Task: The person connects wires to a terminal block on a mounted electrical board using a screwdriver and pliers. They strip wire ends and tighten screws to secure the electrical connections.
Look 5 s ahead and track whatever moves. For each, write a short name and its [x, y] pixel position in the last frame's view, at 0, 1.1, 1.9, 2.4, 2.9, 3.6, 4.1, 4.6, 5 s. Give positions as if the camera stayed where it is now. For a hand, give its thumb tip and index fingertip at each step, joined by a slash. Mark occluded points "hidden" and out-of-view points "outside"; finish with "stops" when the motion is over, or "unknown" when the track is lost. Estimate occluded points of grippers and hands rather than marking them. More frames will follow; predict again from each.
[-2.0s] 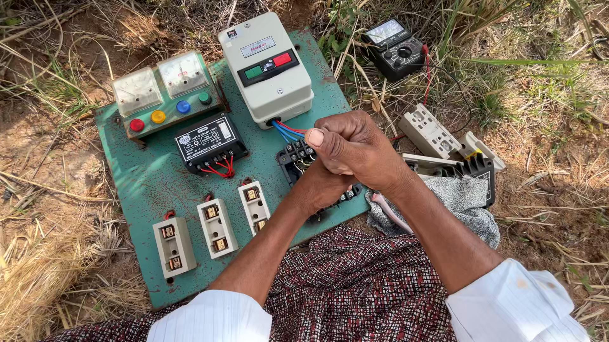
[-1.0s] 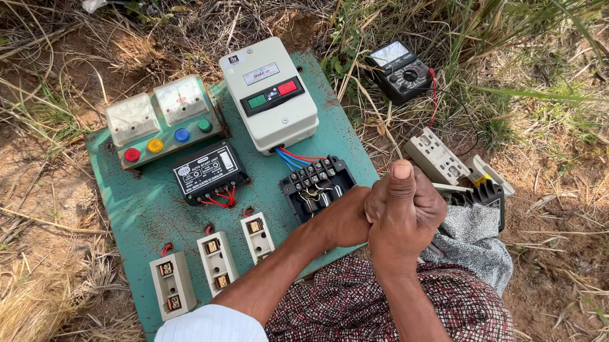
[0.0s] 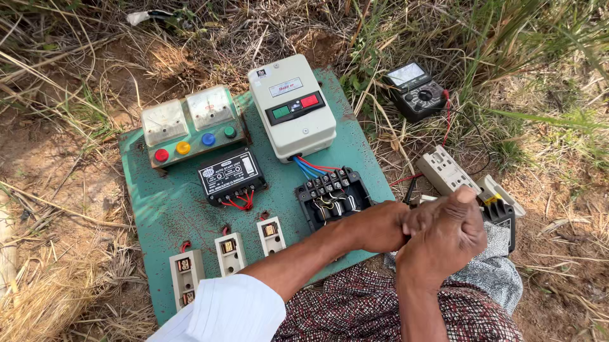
green-handled screwdriver with yellow shaft: hidden [431, 222] [438, 223] [436, 223] [422, 224] [412, 223] [412, 215] stops
left hand: [415, 242]/[415, 239] [351, 234]/[360, 224] [354, 242]/[358, 234] [323, 241]/[323, 247] [338, 240]/[348, 232] [329, 246]/[333, 245] [309, 228]/[332, 219] [313, 223]/[326, 225] [331, 217]/[334, 215]
right hand: [477, 196]/[436, 223] [545, 201]/[488, 228] [531, 197]/[498, 213] [511, 196]/[499, 209] [492, 207]/[471, 208] [479, 190]/[460, 208] [495, 192]/[463, 202] stops

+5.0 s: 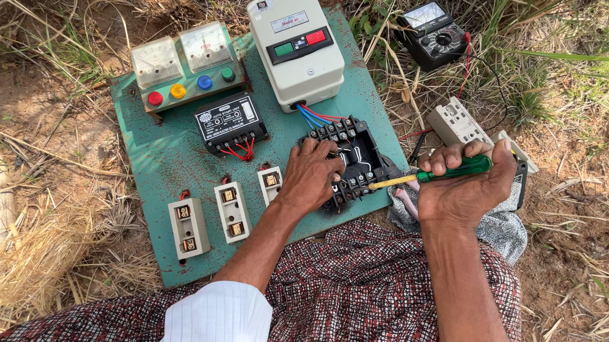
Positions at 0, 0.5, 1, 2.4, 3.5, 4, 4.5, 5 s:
pink-handled pliers: [402, 189] [402, 189] [402, 189] [402, 189] [403, 185] [456, 163] [399, 192] [388, 188]
left hand: [336, 178]/[340, 177] [338, 173]/[340, 173] [329, 175]/[337, 171] [331, 171]/[336, 154] [325, 180]/[327, 156] [326, 175]/[325, 164] [335, 179]/[341, 172] [337, 175]/[340, 173]
right hand: [507, 143]/[472, 156] [511, 138]/[473, 153] [523, 139]/[485, 153] [360, 193]/[350, 178] [406, 203]/[424, 177] [449, 172]/[444, 157] [432, 206]/[417, 182] [431, 200]/[422, 177]

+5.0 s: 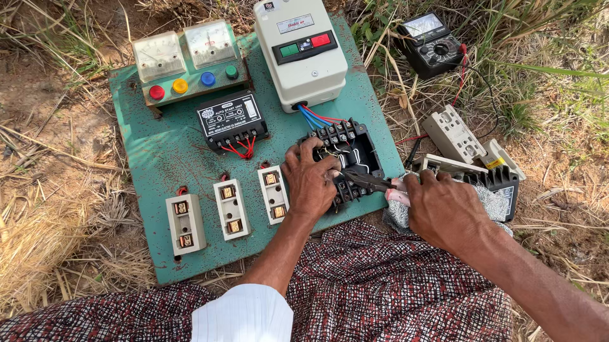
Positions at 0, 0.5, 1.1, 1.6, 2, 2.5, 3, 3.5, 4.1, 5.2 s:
pink-handled pliers: [390, 188] [389, 194] [388, 200] [389, 203] [390, 205] [419, 199] [414, 213] [387, 222] [383, 227] [383, 227]
left hand: [333, 176]/[337, 173] [335, 175]/[338, 172] [339, 175]/[334, 165] [343, 178]/[325, 154] [346, 178]/[325, 152] [341, 177]/[340, 171] [339, 175]/[341, 174] [337, 178]/[334, 160] stops
right hand: [425, 202]/[416, 180] [418, 209]/[411, 186] [411, 219]/[416, 201] [414, 224]/[417, 204] [411, 227]/[417, 208] [438, 227]/[441, 203] [450, 238]/[431, 204] [405, 230]/[389, 199] [373, 186]/[353, 173] [376, 207]/[347, 177]

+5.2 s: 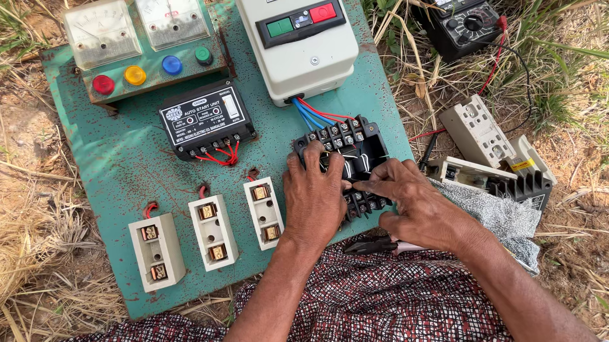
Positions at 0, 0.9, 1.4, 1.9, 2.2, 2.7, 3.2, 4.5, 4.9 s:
right hand: [388, 222]/[353, 183] [381, 230]/[355, 188] [384, 227]/[356, 189] [388, 220]/[360, 188] [386, 222]/[357, 187] [385, 221]/[358, 188] [382, 217]/[359, 190] [381, 212]/[363, 191] [383, 207]/[361, 191]

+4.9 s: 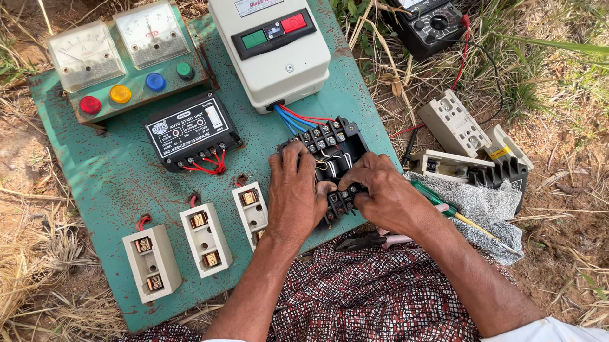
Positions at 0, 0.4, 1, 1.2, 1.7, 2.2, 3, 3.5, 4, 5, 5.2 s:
left hand: [329, 189]/[313, 162] [327, 199]/[328, 176] [334, 222]/[328, 179] [334, 221]/[323, 176] [322, 202]/[310, 175] [330, 205]/[321, 181] [339, 220]/[324, 176] [340, 218]/[325, 176] [340, 218]/[326, 176] [320, 187]/[332, 179] [321, 187]/[331, 180]
right hand: [367, 201]/[346, 188] [366, 197]/[344, 185] [336, 188]/[339, 177] [338, 184]/[342, 179] [342, 186]/[344, 184] [343, 185]/[344, 184] [359, 188]/[344, 177] [353, 195]/[348, 178] stops

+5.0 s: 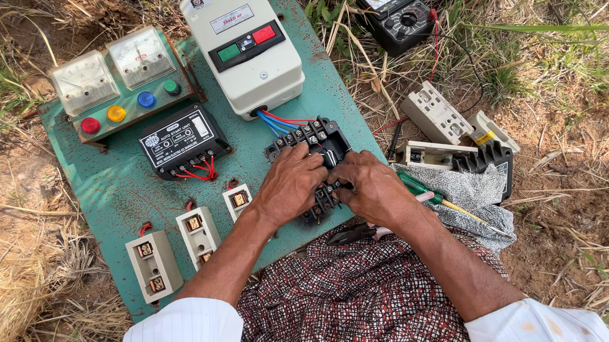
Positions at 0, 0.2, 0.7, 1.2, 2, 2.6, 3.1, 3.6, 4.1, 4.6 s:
right hand: [337, 195]/[335, 180] [337, 195]/[336, 181] [338, 193]/[338, 181] [338, 193]/[337, 181] [341, 191]/[331, 181] [338, 193]/[334, 181] [337, 197]/[333, 183] [341, 195]/[334, 180] [333, 182]/[337, 180] [329, 182]/[335, 179]

